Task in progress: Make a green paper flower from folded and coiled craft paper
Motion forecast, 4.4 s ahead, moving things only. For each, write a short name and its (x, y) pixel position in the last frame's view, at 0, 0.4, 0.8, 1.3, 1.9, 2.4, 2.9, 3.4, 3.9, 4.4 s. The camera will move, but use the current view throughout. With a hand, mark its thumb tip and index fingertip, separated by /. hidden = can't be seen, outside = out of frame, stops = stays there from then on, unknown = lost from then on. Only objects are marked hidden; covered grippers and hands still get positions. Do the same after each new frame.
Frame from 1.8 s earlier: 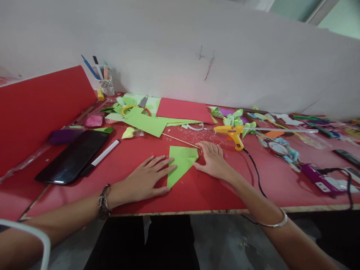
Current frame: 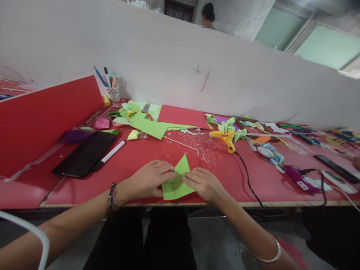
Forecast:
folded green paper sheet: (179, 181) (180, 173) (180, 178) (180, 173) stops
left hand: (170, 187)/(177, 178) (170, 188)/(172, 186) (171, 189)/(173, 188) (173, 185)/(172, 184) (173, 182)/(165, 184) (173, 183)/(167, 185) (167, 180)/(159, 184) (158, 184)/(175, 182) (160, 207)/(169, 183) (158, 206)/(169, 182)
right hand: (189, 184)/(180, 180) (187, 187)/(182, 185) (187, 187)/(179, 184) (183, 183)/(182, 180) (183, 180)/(184, 176) (184, 182)/(185, 181) (184, 179)/(186, 178) (184, 178)/(185, 173) (172, 180)/(181, 161) (190, 179)/(194, 163)

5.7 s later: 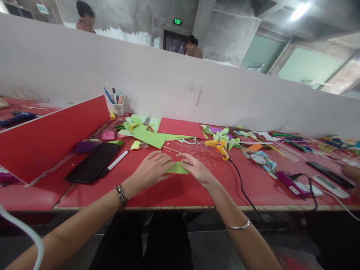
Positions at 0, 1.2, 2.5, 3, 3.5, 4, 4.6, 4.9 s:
folded green paper sheet: (177, 168) (179, 155) (175, 148) (174, 150) (168, 149) (174, 155) (172, 166) (169, 171)
left hand: (170, 174)/(176, 165) (151, 144)/(149, 148) (163, 146)/(164, 149) (169, 152)/(171, 150) (169, 150)/(171, 148) (163, 147)/(158, 133) (169, 150)/(169, 155) (167, 151)/(162, 160)
right hand: (181, 164)/(176, 157) (181, 146)/(183, 153) (174, 152)/(173, 145) (174, 153)/(173, 148) (175, 154)/(175, 157) (179, 146)/(178, 151) (175, 150)/(177, 158) (171, 155)/(175, 163)

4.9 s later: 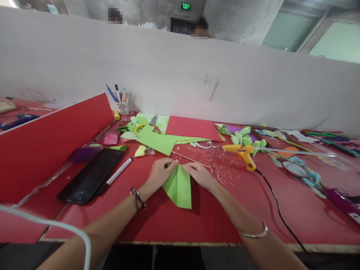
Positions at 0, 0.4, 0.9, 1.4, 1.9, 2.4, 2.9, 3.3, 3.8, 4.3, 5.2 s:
folded green paper sheet: (179, 187) (181, 187) (178, 182) (180, 179) (180, 178) (177, 168) (176, 165) (173, 153) (166, 156) (166, 157) (166, 159)
green paper strip: hidden hidden hidden hidden hidden (188, 164) (187, 160) (189, 154) (183, 158) (183, 160) (183, 162)
left hand: (177, 160)/(171, 171) (179, 166)/(170, 177) (178, 160)/(169, 171) (176, 163)/(171, 172) (175, 159)/(169, 168) (173, 161)/(169, 168) (170, 161)/(164, 168) (170, 156)/(165, 164) (170, 155)/(171, 155) stops
right hand: (182, 166)/(187, 176) (182, 164)/(191, 175) (181, 165)/(189, 176) (183, 162)/(185, 173) (184, 161)/(186, 173) (189, 156)/(192, 166) (188, 161)/(193, 165) (193, 154)/(197, 163) (188, 157)/(193, 167) (186, 159)/(185, 168) (185, 158)/(184, 169)

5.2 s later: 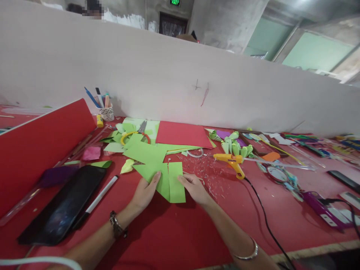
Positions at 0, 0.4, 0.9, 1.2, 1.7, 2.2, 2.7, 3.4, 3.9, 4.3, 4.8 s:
folded green paper sheet: (158, 177) (157, 177) (148, 170) (150, 167) (146, 164) (147, 166) (144, 165) (148, 167) (158, 179) (163, 175) (158, 179)
green paper strip: (177, 182) (176, 182) (173, 172) (172, 170) (178, 163) (160, 130) (149, 127) (152, 130) stops
left hand: (161, 172)/(162, 168) (160, 172)/(162, 169) (155, 169)/(154, 185) (161, 173)/(159, 184) (160, 172)/(154, 190) (163, 176)/(154, 190) (160, 176)/(156, 186) (161, 177)/(158, 182) (162, 176)/(159, 183) (156, 171)/(155, 172) (157, 172)/(159, 164)
right hand: (178, 176)/(177, 187) (177, 177)/(177, 187) (178, 176)/(182, 184) (177, 176)/(179, 185) (182, 172)/(186, 181) (163, 137)/(164, 141) (148, 130)/(151, 125) (156, 158)/(159, 162) (167, 180)/(163, 177) (170, 178)/(173, 185) (166, 194)/(168, 194)

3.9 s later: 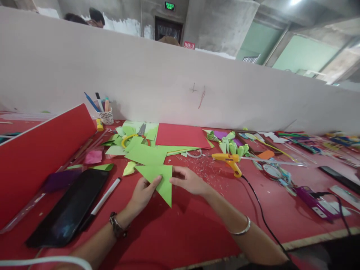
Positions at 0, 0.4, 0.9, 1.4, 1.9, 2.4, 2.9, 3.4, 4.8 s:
folded green paper sheet: (160, 180) (164, 176) (160, 180) (165, 184) (168, 198) (176, 205) (182, 200) (181, 195) (180, 194)
left hand: (163, 177)/(160, 183) (158, 172)/(156, 173) (158, 173)/(160, 165) (164, 182)/(168, 168) (167, 184)/(170, 185) (170, 196)/(171, 183) (171, 219)/(178, 209) (172, 204)/(168, 206) (169, 197)/(162, 200)
right hand: (169, 180)/(165, 178) (171, 179)/(174, 185) (168, 194)/(170, 194) (167, 203)/(169, 190) (184, 190)/(173, 183) (190, 210)/(188, 211) (194, 210)/(188, 213) (190, 199)/(194, 207) (191, 193)/(193, 198)

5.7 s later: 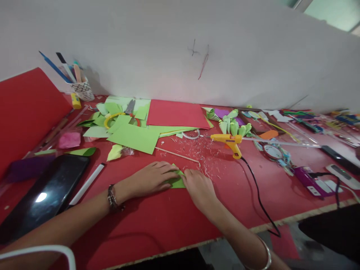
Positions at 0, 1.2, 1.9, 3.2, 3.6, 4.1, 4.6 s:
folded green paper sheet: (177, 179) (169, 179) (173, 179) (177, 177) (177, 179) (163, 181) (160, 190)
left hand: (172, 186)/(181, 178) (159, 189)/(175, 172) (158, 190)/(176, 171) (165, 187)/(177, 168) (168, 193)/(179, 163) (162, 176)/(159, 177) (152, 172)/(147, 179)
right hand: (185, 176)/(186, 179) (174, 189)/(166, 183) (182, 199)/(177, 190) (183, 188)/(175, 172) (184, 176)/(179, 164) (174, 177)/(174, 177) (171, 178)/(183, 191)

